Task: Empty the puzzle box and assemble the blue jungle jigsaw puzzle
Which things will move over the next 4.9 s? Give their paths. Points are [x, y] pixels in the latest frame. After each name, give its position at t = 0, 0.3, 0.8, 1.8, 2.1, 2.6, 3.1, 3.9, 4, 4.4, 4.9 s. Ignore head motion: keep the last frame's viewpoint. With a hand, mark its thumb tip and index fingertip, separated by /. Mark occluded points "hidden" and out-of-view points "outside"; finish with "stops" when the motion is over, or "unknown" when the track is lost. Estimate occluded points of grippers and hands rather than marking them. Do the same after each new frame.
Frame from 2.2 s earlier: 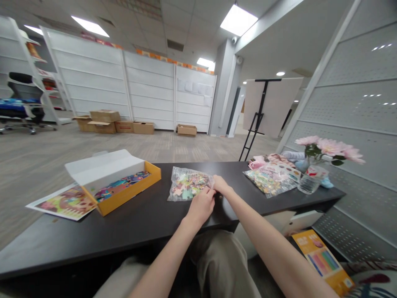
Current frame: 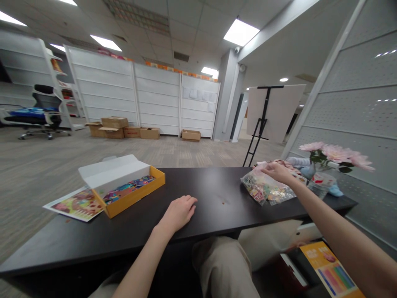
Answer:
yellow puzzle box with white lid: [130, 189] [130, 189] [130, 189] [154, 183] [175, 180] [178, 179] [180, 182] [180, 180] [180, 180] [179, 178] [172, 180]
purple and pink puzzle piece: hidden hidden hidden hidden hidden hidden hidden [188, 176] [196, 169] [209, 182] [208, 181]
left hand: [193, 206]/[197, 204] [190, 207]/[194, 204] [185, 203]/[189, 201] [152, 198]/[155, 192] [169, 195]/[173, 192] [176, 193]/[181, 189] [161, 184]/[156, 180] [179, 196]/[173, 194] [178, 196]/[172, 196] [175, 196]/[168, 197] [170, 186]/[169, 191]
right hand: [262, 169]/[267, 173] [275, 170]/[280, 167] [248, 187]/[247, 184] [210, 177]/[209, 176] [197, 165]/[196, 164] [189, 177]/[188, 178] [187, 184]/[186, 181] [191, 177]/[192, 177] [198, 167]/[199, 167] [208, 179]/[211, 179] [195, 174]/[196, 176]

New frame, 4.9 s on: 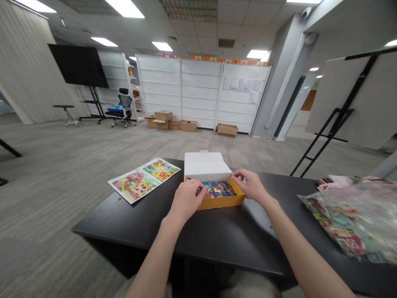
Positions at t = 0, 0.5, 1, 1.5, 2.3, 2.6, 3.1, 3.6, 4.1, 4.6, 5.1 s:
dark blue puzzle piece cluster: hidden hidden hidden hidden [242, 174] [250, 183] [253, 200] [256, 198] [262, 196] stops
reddish-brown puzzle piece: hidden hidden hidden hidden hidden [199, 185] [244, 222] [245, 218] [245, 213] stops
left hand: [205, 188]/[203, 193] [204, 189]/[204, 196] [207, 190]/[205, 198] [207, 190]/[202, 200] [201, 184]/[203, 186] [203, 183]/[208, 180] [246, 220]/[247, 219] [250, 221]/[250, 210] [197, 181]/[199, 182] [200, 186]/[204, 185] [209, 195]/[206, 197]
right hand: [234, 178]/[234, 180] [218, 191]/[219, 197] [220, 192]/[219, 198] [230, 193]/[227, 198] [239, 169]/[241, 168] [246, 174]/[245, 173] [246, 191]/[248, 191] [249, 190]/[250, 189] [248, 180]/[247, 181] [208, 187]/[214, 185] [214, 182]/[216, 184]

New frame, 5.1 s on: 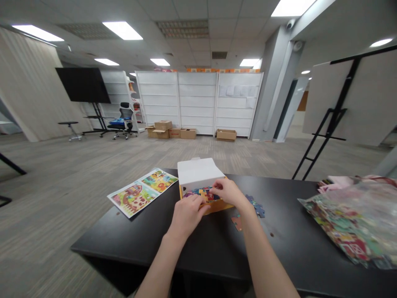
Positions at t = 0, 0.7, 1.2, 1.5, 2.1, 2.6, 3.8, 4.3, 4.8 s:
blue and red puzzle piece: [208, 196] [223, 210] [224, 217] [224, 221] [235, 230] [226, 224] [231, 225] [228, 226] [228, 226]
yellow and blue puzzle piece: hidden [233, 214] [236, 217] [249, 213] [269, 210] [273, 216] stops
left hand: [207, 205]/[204, 206] [230, 217]/[229, 199] [229, 227]/[227, 205] [226, 232]/[225, 211] [235, 237]/[236, 231] [231, 232]/[227, 218] [228, 227]/[228, 224] [196, 191]/[195, 190] [180, 189]/[182, 183]
right hand: [212, 191]/[213, 192] [224, 199]/[226, 204] [229, 211]/[229, 209] [248, 209]/[248, 209] [272, 210]/[273, 214] [270, 199]/[268, 201] [248, 203]/[245, 205] [244, 199]/[242, 201] [222, 205]/[221, 196]

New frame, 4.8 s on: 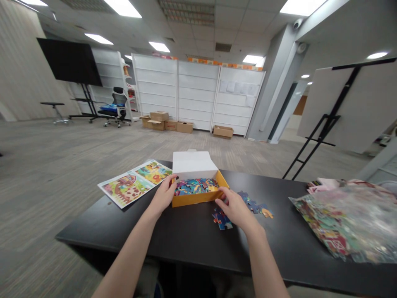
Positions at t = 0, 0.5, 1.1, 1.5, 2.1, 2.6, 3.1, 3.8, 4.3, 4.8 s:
teal puzzle piece: hidden hidden hidden [217, 189] [239, 209] hidden hidden hidden hidden hidden
dark multicolored puzzle piece: hidden hidden hidden hidden hidden hidden [215, 187] [229, 207] hidden hidden
left hand: [176, 182]/[178, 176] [175, 178]/[174, 170] [176, 177]/[178, 168] [177, 178]/[178, 170] [171, 177]/[172, 168] [172, 179]/[174, 169] [174, 180]/[175, 169] [169, 179]/[169, 169] stops
right hand: [217, 199]/[217, 191] [215, 201]/[218, 199] [210, 196]/[216, 192] [220, 194]/[219, 192] [242, 203]/[240, 205] [216, 191]/[213, 192] [215, 186]/[215, 182] [227, 210]/[226, 206] [195, 196]/[192, 190] [203, 196]/[199, 193]

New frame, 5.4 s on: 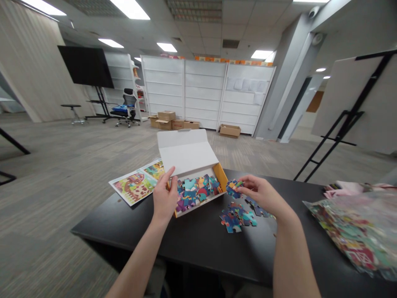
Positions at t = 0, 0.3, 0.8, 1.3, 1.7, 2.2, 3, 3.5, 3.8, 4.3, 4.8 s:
yellow puzzle box with white lid: [197, 188] [198, 188] [196, 186] [204, 187] [204, 188] [204, 187] [188, 183] [189, 182] [196, 185] [205, 188] [204, 188]
blue and orange patterned puzzle piece: [234, 189] [237, 207] hidden hidden hidden hidden hidden hidden hidden hidden hidden
handful of purple and blue puzzle pieces: hidden hidden hidden [195, 196] [198, 201] [194, 207] [260, 211] [259, 217] stops
left hand: [175, 177]/[175, 168] [173, 177]/[174, 168] [170, 174]/[172, 166] [182, 178]/[185, 169] [182, 179]/[185, 170] [181, 179]/[185, 170] [161, 175]/[161, 167] [164, 175]/[163, 167] [170, 176]/[170, 167] [182, 179]/[184, 170] [180, 179]/[183, 169]
right hand: [237, 190]/[235, 186] [241, 208]/[240, 206] [216, 186]/[213, 183] [197, 202]/[198, 182] [198, 207]/[195, 196] [193, 210]/[189, 206] [250, 205]/[248, 199] [256, 208]/[256, 204] [250, 192]/[250, 187] [211, 197]/[204, 185] [209, 197]/[206, 195]

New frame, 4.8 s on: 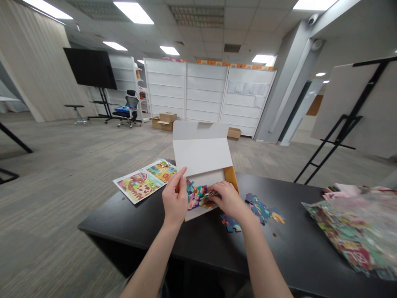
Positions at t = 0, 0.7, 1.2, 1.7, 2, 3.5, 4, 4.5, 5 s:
yellow puzzle box with white lid: [207, 187] [182, 175] [189, 176] [202, 184] [204, 185] [190, 178] [198, 182] [208, 187] [202, 185]
handful of teal and green puzzle pieces: [210, 196] [230, 191] [213, 206] [214, 210] stops
dark teal puzzle piece: hidden hidden hidden hidden [209, 200] [218, 196] hidden hidden hidden
left hand: [184, 178]/[186, 169] [153, 173]/[150, 166] [160, 173]/[159, 165] [179, 175]/[179, 167] [183, 177]/[185, 169] [163, 173]/[161, 166] [176, 175]/[177, 166] [187, 181]/[190, 171] [182, 178]/[184, 169]
right hand: [211, 196]/[208, 194] [229, 188]/[229, 184] [216, 196]/[215, 195] [205, 193]/[210, 194] [203, 203]/[210, 202] [224, 192]/[221, 191] [220, 183]/[213, 177] [220, 190]/[212, 180] [220, 187]/[216, 185]

